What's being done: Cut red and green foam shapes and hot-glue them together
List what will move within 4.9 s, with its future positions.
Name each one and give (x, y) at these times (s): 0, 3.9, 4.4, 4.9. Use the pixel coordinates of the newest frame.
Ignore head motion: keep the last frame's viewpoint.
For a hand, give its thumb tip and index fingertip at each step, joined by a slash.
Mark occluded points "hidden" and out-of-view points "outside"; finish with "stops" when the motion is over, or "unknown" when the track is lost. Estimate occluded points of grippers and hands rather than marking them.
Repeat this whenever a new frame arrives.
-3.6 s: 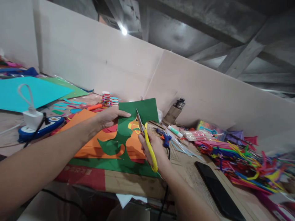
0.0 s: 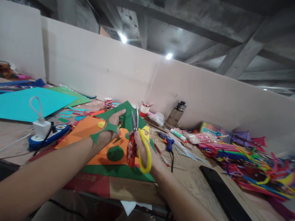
dark green foam sheet with cutouts: (124, 117) hidden hidden (135, 116)

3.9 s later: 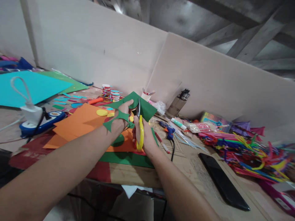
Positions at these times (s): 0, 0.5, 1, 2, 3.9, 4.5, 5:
yellow and red handled scissors: hidden (142, 124) (141, 124) (143, 123) (140, 123) (163, 113) (166, 116)
dark green foam sheet with cutouts: hidden hidden (135, 103) (133, 101) (124, 100) (135, 113) (142, 112)

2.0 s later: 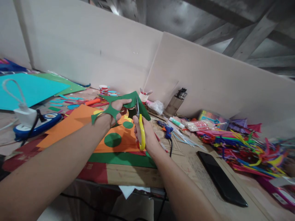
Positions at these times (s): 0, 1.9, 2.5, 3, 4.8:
yellow and red handled scissors: (140, 123) (137, 123) (159, 112) (163, 115) (159, 120)
dark green foam sheet with cutouts: (130, 101) (120, 101) (131, 112) (138, 112) (138, 115)
left hand: (133, 99)/(129, 98) (128, 103)/(126, 101) (138, 113)/(138, 110) (145, 114)/(141, 112) (144, 117)/(133, 116)
right hand: (132, 117)/(134, 124) (129, 121)/(132, 125) (144, 113)/(153, 109) (148, 114)/(156, 111) (146, 116)/(151, 113)

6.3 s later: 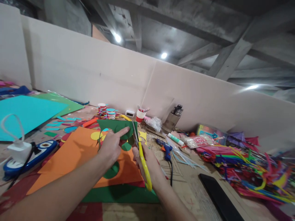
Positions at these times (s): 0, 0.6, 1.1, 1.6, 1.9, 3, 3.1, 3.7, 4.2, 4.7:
yellow and red handled scissors: (140, 151) (140, 151) (140, 150) (140, 151) (140, 150) hidden hidden (139, 152) (137, 153) (148, 148)
left hand: (132, 127)/(126, 128) (133, 128)/(129, 128) (133, 129)/(128, 128) (132, 127)/(120, 130) (132, 127)/(122, 128) (132, 129)/(125, 127) (131, 129)/(125, 127) (127, 130)/(126, 127) (125, 132)/(124, 128) (125, 129)/(124, 126)

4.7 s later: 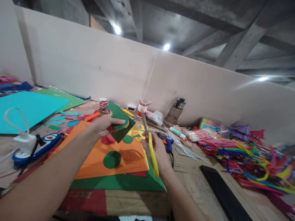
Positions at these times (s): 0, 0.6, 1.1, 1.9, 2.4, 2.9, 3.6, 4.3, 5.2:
yellow and red handled scissors: (149, 141) (159, 138) (159, 136) (142, 147) (142, 145) stops
dark green foam sheet with cutouts: (121, 119) (140, 135) (134, 124) (123, 111) (127, 117) (127, 117) (127, 117) (127, 117) (131, 118)
left hand: (127, 122)/(125, 119) (145, 145)/(145, 142) (140, 127)/(139, 126) (130, 115)/(126, 113) (135, 121)/(131, 118) (135, 121)/(132, 119) (135, 121)/(131, 119) (134, 121)/(131, 119) (138, 123)/(135, 119)
right hand: (140, 141)/(143, 137) (146, 138)/(151, 132) (149, 134)/(150, 131) (134, 144)/(134, 148) unknown

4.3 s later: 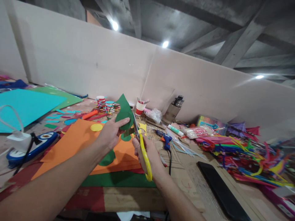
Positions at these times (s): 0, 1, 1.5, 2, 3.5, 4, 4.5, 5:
dark green foam sheet with cutouts: (125, 114) (128, 116) (129, 117) stops
left hand: (132, 118)/(129, 116) (135, 120)/(133, 116) (136, 121)/(134, 119) (135, 121)/(134, 120) (134, 122)/(132, 121) (135, 123)/(134, 121) (134, 124)/(134, 122) (132, 123)/(131, 123)

